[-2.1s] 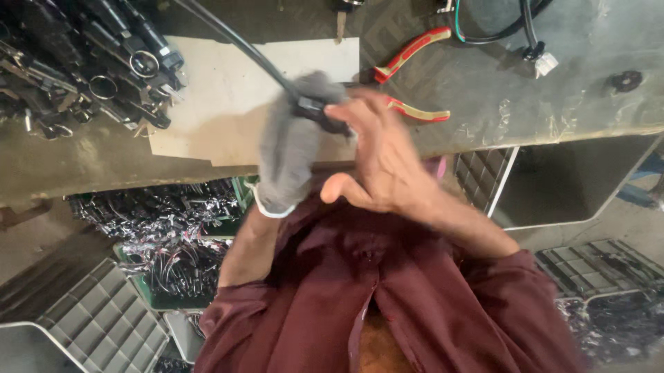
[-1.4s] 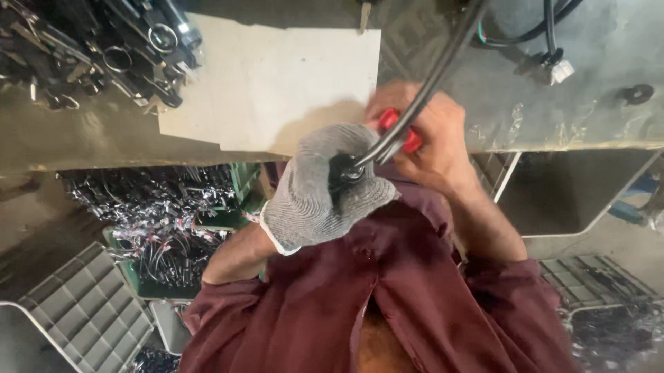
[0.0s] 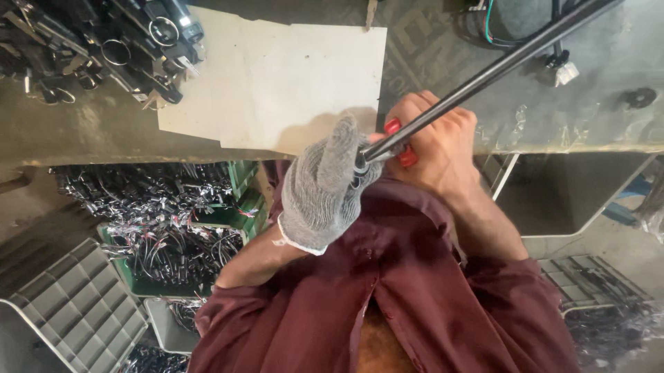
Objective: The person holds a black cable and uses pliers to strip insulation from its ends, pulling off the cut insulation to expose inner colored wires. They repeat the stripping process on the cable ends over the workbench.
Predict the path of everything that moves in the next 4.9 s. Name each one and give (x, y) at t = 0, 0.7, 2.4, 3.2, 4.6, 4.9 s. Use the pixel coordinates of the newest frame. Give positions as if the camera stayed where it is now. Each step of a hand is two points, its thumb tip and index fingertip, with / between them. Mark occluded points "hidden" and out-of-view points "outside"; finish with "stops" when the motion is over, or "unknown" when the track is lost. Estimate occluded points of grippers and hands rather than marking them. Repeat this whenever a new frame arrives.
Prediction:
red and yellow needle-nose pliers: (397, 144) (397, 144) (402, 73) stops
black cable with ignition switch: (467, 89) (459, 71) hidden hidden hidden hidden
black cable with ignition switch: (558, 47) (558, 47) hidden (326, 188) (346, 82) (309, 136)
left hand: (376, 168)/(349, 123) (374, 178)/(360, 109) (299, 66)/outside (349, 134)/(359, 118) (344, 122)/(364, 108) (357, 141)/(347, 114)
right hand: (375, 133)/(399, 128) (364, 133)/(387, 122) (546, 26)/(557, 23) (330, 199)/(313, 187) (434, 78)/(405, 73) (386, 145)/(388, 111)

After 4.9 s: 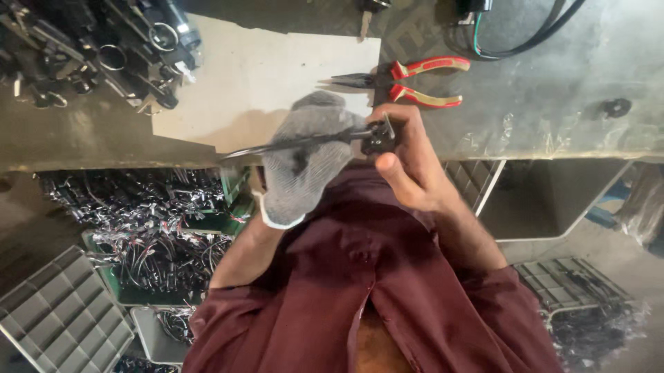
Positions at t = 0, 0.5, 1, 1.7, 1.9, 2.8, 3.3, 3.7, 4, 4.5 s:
red and yellow needle-nose pliers: (395, 82) (395, 82) (395, 82) (395, 82) (395, 82) (395, 138) (392, 146) (391, 143) (390, 148) (382, 104)
black cable with ignition switch: (306, 142) (247, 116) (276, 60) (267, 70) (294, 45) (419, 78) (403, 79) (420, 75) (427, 79) (254, 91)
left hand: (351, 147)/(342, 121) (373, 163)/(366, 120) (374, 167)/(376, 131) (357, 153)/(363, 132) (326, 115)/(330, 76) (340, 159)/(359, 131) (370, 166)/(341, 111) (345, 150)/(340, 111) (366, 175)/(345, 106) (280, 123)/(252, 67)
right hand: (380, 151)/(381, 118) (380, 154)/(382, 122) (375, 153)/(362, 148) (362, 161)/(349, 119) (340, 166)/(382, 89) (373, 124)/(391, 116) (368, 142)/(387, 118) (387, 152)/(395, 128) (365, 150)/(380, 128) (360, 123)/(387, 81)

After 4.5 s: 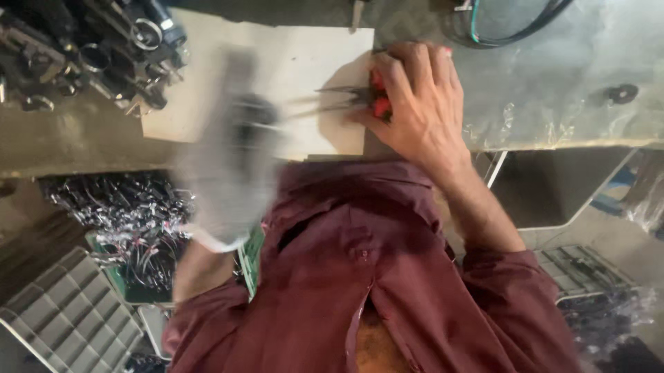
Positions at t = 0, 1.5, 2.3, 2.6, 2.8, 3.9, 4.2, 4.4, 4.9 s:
red and yellow needle-nose pliers: (378, 97) (388, 87) stops
black cable with ignition switch: (529, 31) (358, 193) (330, 188) (393, 232) (441, 239) (262, 86) (237, 105) (230, 104) (274, 65)
left hand: (272, 120)/(239, 63) (374, 183)/(372, 136) (292, 177)/(307, 152) (389, 206)/(403, 186) (433, 243)/(448, 226) (317, 145)/(316, 121) (354, 162)/(328, 129) (369, 164)/(342, 123) (365, 145)/(338, 85)
right hand: (356, 118)/(383, 73) (351, 217)/(321, 185) (336, 185)/(333, 171) (439, 242)/(378, 197) (613, 249)/(521, 274) (380, 159)/(368, 123) (374, 153)/(366, 119) (383, 154)/(366, 118) (368, 141)/(361, 135)

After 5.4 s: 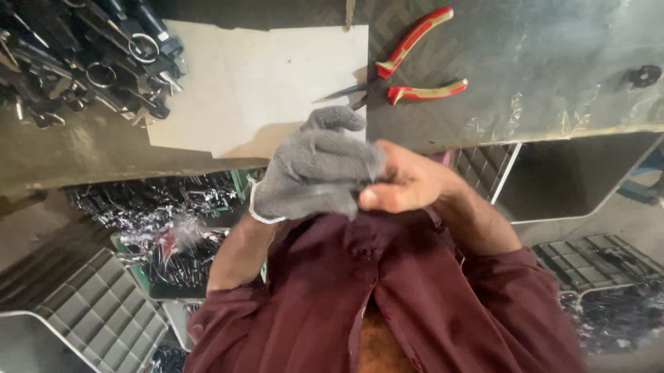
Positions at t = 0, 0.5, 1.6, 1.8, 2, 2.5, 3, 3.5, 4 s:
red and yellow needle-nose pliers: (386, 85) (386, 85) (395, 141) (393, 137) (382, 139) (396, 145) (389, 153) (385, 147) (385, 154)
black cable with ignition switch: (301, 197) (289, 46) (399, 75) (386, 75) (343, 69) (378, 69) (399, 78) (397, 85) (443, 91)
left hand: (356, 209)/(368, 171) (349, 138)/(353, 110) (342, 180)/(338, 116) (363, 196)/(339, 121) (365, 177)/(329, 117) (358, 161)/(323, 126) (365, 195)/(347, 130) (359, 193)/(354, 137) (359, 191)/(376, 155)
right hand: (363, 193)/(338, 172) (365, 149)/(374, 99) (353, 136)/(390, 121) (362, 128)/(383, 116) (368, 141)/(381, 118) (396, 145)/(407, 131) (366, 140)/(384, 133) (375, 154)/(373, 128) (352, 153)/(370, 134)

